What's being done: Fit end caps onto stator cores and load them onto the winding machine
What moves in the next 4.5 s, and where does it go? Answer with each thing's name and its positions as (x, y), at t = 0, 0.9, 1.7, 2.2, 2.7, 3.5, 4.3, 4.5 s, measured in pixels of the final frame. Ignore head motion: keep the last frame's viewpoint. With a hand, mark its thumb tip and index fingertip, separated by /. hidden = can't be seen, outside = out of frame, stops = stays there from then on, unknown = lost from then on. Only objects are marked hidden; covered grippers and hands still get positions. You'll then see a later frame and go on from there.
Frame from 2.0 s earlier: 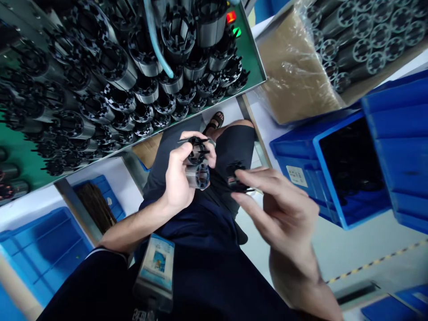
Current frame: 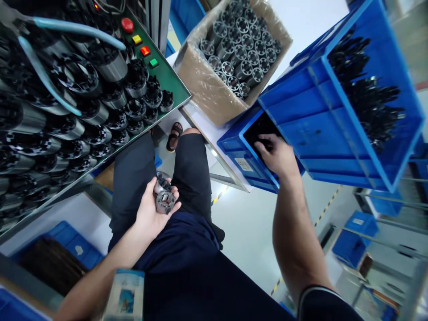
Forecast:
pair of steel stator cores: (164, 193) (152, 189) (172, 202) (163, 207) (159, 203) (148, 191) (141, 197) (143, 198)
black plastic end cap: hidden (262, 155) (192, 201) (170, 201) (165, 193) (146, 176) (143, 187) (146, 188)
black plastic end cap: hidden hidden (213, 196) (191, 207) (176, 203) (174, 198) (158, 209) (153, 212)
left hand: (158, 179)/(169, 180) (144, 174)/(157, 174) (154, 175)/(188, 169) (150, 188)/(182, 175) (143, 180)/(174, 178) (146, 172)/(154, 167) (112, 177)/(154, 175) (114, 175)/(156, 176)
right hand: (254, 144)/(254, 138) (253, 158)/(249, 150) (197, 189)/(196, 182) (178, 198)/(168, 200) (165, 210)/(154, 189) (166, 214)/(165, 188) (153, 228)/(156, 202) (155, 232)/(156, 206)

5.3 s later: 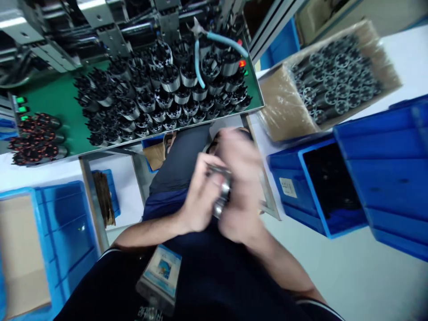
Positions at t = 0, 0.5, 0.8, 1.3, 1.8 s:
pair of steel stator cores: (221, 190) (137, 181) (100, 140) (110, 124) (110, 123)
left hand: (212, 164)/(215, 165) (155, 181)/(137, 170) (115, 144)/(98, 130) (118, 125)/(113, 116) (124, 127)/(114, 114)
right hand: (240, 229)/(215, 147) (226, 189)/(218, 171) (198, 192)/(184, 186) (179, 165)/(168, 168) (176, 163)/(166, 167)

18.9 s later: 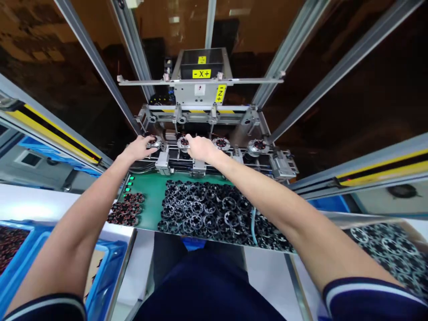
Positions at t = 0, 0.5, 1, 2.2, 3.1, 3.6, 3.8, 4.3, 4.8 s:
copper-wound stator: (152, 142) (158, 144) (138, 166) hidden hidden hidden (143, 183) stops
copper-wound stator: (185, 141) (187, 145) (151, 188) hidden hidden hidden (151, 184) stops
copper-wound stator: (221, 143) (221, 143) (221, 143) (220, 142) (223, 143) (231, 127) (202, 136) (146, 215) (149, 205)
copper-wound stator: (259, 144) (259, 144) (259, 144) (257, 146) (265, 257) (252, 261) (261, 261) (156, 195) (153, 192)
left hand: (160, 149)/(154, 140) (162, 146)/(153, 142) (142, 170)/(139, 169) (226, 152)/(218, 145) (230, 149)/(225, 142) (237, 136)/(227, 132) (207, 151)/(194, 151) (153, 217)/(153, 218) (156, 218)/(154, 210)
right hand: (187, 152)/(186, 141) (181, 155)/(188, 152) (148, 197)/(150, 191) (250, 159)/(256, 159) (268, 274)/(271, 286) (251, 275)/(250, 275) (261, 272)/(248, 262) (156, 202)/(159, 200) (203, 185)/(199, 181)

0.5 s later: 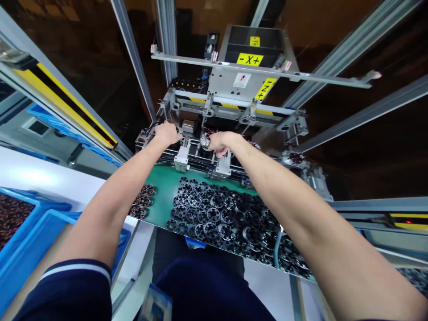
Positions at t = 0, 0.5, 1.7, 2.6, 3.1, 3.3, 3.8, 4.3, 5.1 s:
blue-handled cutting pliers: (280, 243) (280, 243) (280, 243) (280, 243) (280, 243) (280, 243) (280, 243) (280, 243) (299, 237)
copper-wound stator: (177, 133) (153, 155) hidden hidden hidden (155, 174) stops
copper-wound stator: (209, 140) (163, 180) hidden hidden hidden (163, 175) stops
copper-wound stator: (254, 147) (254, 147) (249, 143) (250, 144) (270, 129) (242, 136) (155, 207) (159, 197) (159, 197)
copper-wound stator: (296, 159) (296, 159) (291, 155) (294, 288) (278, 288) (287, 290) (170, 191) (165, 185) (165, 185)
left hand: (183, 136)/(172, 130) (157, 160)/(154, 158) (255, 157)/(246, 146) (259, 153)/(254, 143) (277, 142)/(264, 134) (250, 156)/(227, 152) (163, 212)/(162, 212) (169, 216)/(167, 206) (237, 256)/(234, 247)
right hand: (204, 151)/(211, 149) (161, 191)/(164, 184) (280, 169)/(287, 170) (303, 313)/(297, 320) (281, 309)/(274, 304) (293, 308)/(269, 286) (172, 200)/(173, 197) (230, 193)/(225, 186) (308, 244)/(305, 240)

